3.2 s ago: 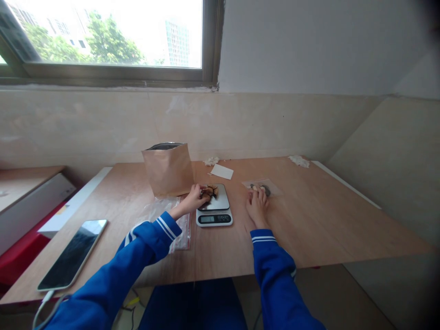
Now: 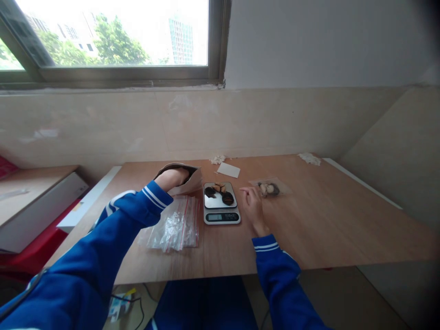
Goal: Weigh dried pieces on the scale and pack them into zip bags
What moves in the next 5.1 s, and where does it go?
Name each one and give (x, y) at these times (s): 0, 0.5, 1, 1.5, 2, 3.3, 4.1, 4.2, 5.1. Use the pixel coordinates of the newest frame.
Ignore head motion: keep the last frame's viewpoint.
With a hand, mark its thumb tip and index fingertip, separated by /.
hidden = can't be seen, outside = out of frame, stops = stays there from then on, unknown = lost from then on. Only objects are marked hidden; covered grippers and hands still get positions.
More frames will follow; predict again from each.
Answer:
right hand: (245, 192)/(239, 190) (250, 195)/(243, 192) (252, 196)/(245, 193) stops

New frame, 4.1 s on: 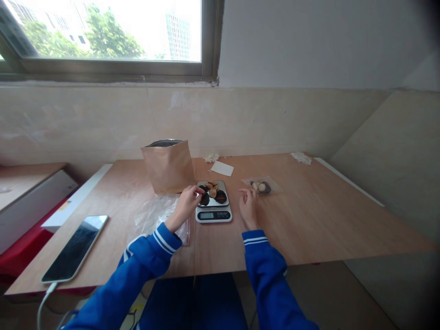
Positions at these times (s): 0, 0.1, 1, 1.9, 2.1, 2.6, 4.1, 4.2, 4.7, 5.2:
clear zip bag with red seal: (158, 213) (158, 213) (164, 217) (181, 201) stops
handful of dark and tan dried slices: (207, 196) (207, 196) (207, 196) (207, 196) (207, 196) (207, 196) (184, 195) (183, 195) (183, 205) (183, 205)
left hand: (199, 194)/(203, 194) (197, 197)/(200, 197) (177, 220)/(177, 221) (185, 220)/(185, 225) (169, 210)/(165, 221) (178, 195)/(173, 203) (181, 201)/(177, 213) (180, 201)/(176, 213) stops
right hand: (244, 196)/(239, 192) (244, 196)/(239, 192) (244, 197)/(239, 193) (190, 206)/(191, 211) (206, 196)/(207, 204) (216, 190)/(223, 189) (181, 185)/(183, 186) (178, 186)/(180, 187) (200, 193)/(199, 187) (200, 194)/(199, 193)

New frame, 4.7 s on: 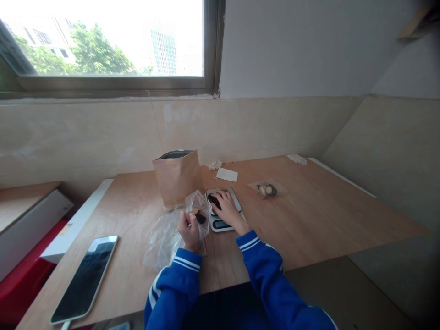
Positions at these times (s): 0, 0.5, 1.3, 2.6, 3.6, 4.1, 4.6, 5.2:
clear zip bag with red seal: (198, 211) (198, 211) (198, 212) (198, 213) (198, 213) (196, 213) (192, 206) (208, 215)
handful of dark and tan dried slices: (199, 216) (199, 216) (200, 218) (201, 222) (200, 221) (199, 219) (195, 209) (217, 219)
dark dried pieces: (215, 202) (217, 203) (206, 203) (196, 213) (195, 213) hidden hidden hidden
thin orange-brown dried strips: (224, 194) (224, 194) (224, 194) (224, 194) (210, 200) (194, 208) (187, 205) (203, 220)
left hand: (192, 212)/(190, 225) (192, 212)/(189, 225) (191, 212)/(189, 224) (190, 213)/(188, 225) (187, 212)/(187, 224) (186, 212)/(186, 223) (187, 213)/(184, 218) (183, 211)/(183, 207)
right hand: (212, 202)/(210, 195) (213, 203)/(212, 202) (202, 205)/(198, 200) (210, 198)/(206, 199) (211, 194)/(210, 194) (197, 200)/(197, 196) (198, 216)/(201, 202) (226, 200)/(218, 207)

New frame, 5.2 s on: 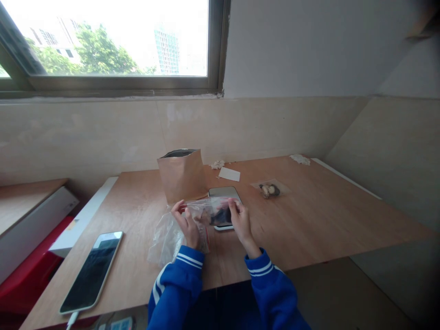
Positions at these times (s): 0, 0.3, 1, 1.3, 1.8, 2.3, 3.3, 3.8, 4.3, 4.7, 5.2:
clear zip bag with red seal: (211, 214) (219, 217) (233, 225) (234, 225) (233, 225) (234, 224) (234, 226) (235, 226) (235, 228) stops
handful of dark and tan dried slices: (220, 217) (227, 220) (242, 228) (242, 228) (241, 227) (243, 226) (242, 230) (244, 230) (243, 232) stops
thin orange-brown dried strips: (206, 218) (213, 220) (227, 227) (227, 227) (227, 227) (228, 227) (228, 228) (228, 228) (227, 229) stops
right hand: (230, 198)/(221, 206) (239, 199)/(231, 211) (249, 210)/(246, 214) (250, 211)/(248, 211) (251, 210)/(248, 211) (255, 210)/(251, 209) (250, 212)/(248, 211) (252, 211)/(250, 210) (249, 212)/(247, 213) (246, 214)/(244, 214) (247, 215)/(245, 216)

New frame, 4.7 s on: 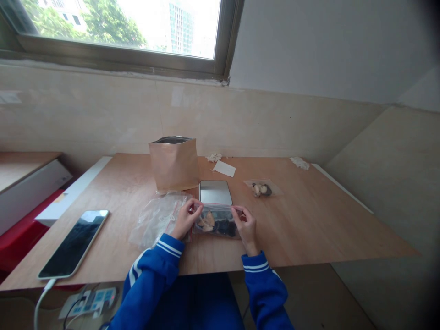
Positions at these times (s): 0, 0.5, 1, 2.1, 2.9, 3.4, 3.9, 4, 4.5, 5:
left hand: (202, 206)/(202, 207) (204, 206)/(204, 208) (205, 207)/(204, 210) (209, 210)/(207, 212) (210, 212)/(209, 214) (212, 214)/(211, 215) (213, 214)/(213, 213) (214, 216)/(214, 213) (213, 215)/(212, 215) (208, 214)/(208, 204)
right hand: (233, 209)/(231, 209) (233, 210)/(231, 210) (231, 210)/(229, 210) (227, 211)/(226, 212) (223, 213)/(223, 215) (220, 217)/(219, 218) (218, 218)/(217, 218) (217, 219)/(216, 217) (219, 216)/(218, 210) (214, 213)/(211, 214)

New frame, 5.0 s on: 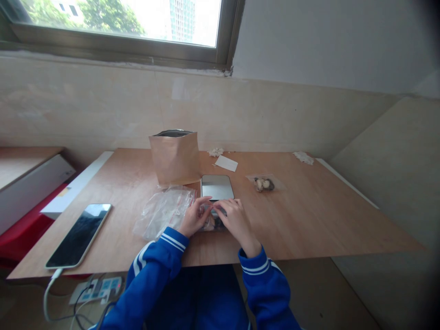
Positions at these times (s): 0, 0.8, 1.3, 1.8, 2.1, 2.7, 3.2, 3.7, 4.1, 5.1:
brown kraft paper pouch: (175, 159) (175, 159) (175, 159) (175, 159) (175, 159) (175, 159) (175, 159) (177, 169) (181, 185) (182, 184)
clear zip bag with red seal: (214, 218) (212, 217) (219, 215) (233, 215) (270, 195) stops
handful of dark and tan dried slices: (219, 223) (217, 221) (226, 219) (243, 217) (278, 201) (275, 197) (275, 197) (279, 198) stops
thin orange-brown dried strips: (208, 223) (207, 223) (208, 219) (225, 219) (264, 201) (266, 196) stops
left hand: (210, 208)/(209, 198) (210, 207)/(211, 208) (202, 200)/(206, 210) (193, 194)/(207, 211) (193, 194)/(206, 212) (200, 198)/(208, 216) (165, 141)/(159, 127) (163, 165)/(158, 159) (163, 191)/(164, 188) (171, 198)/(172, 195)
right hand: (215, 208)/(213, 209) (216, 205)/(213, 209) (231, 203)/(226, 206) (259, 198)/(252, 202) (294, 176)/(287, 182) (271, 189)/(272, 196) (277, 190)/(277, 197) (218, 200)/(211, 193) (185, 208)/(178, 203) (178, 195)/(173, 187)

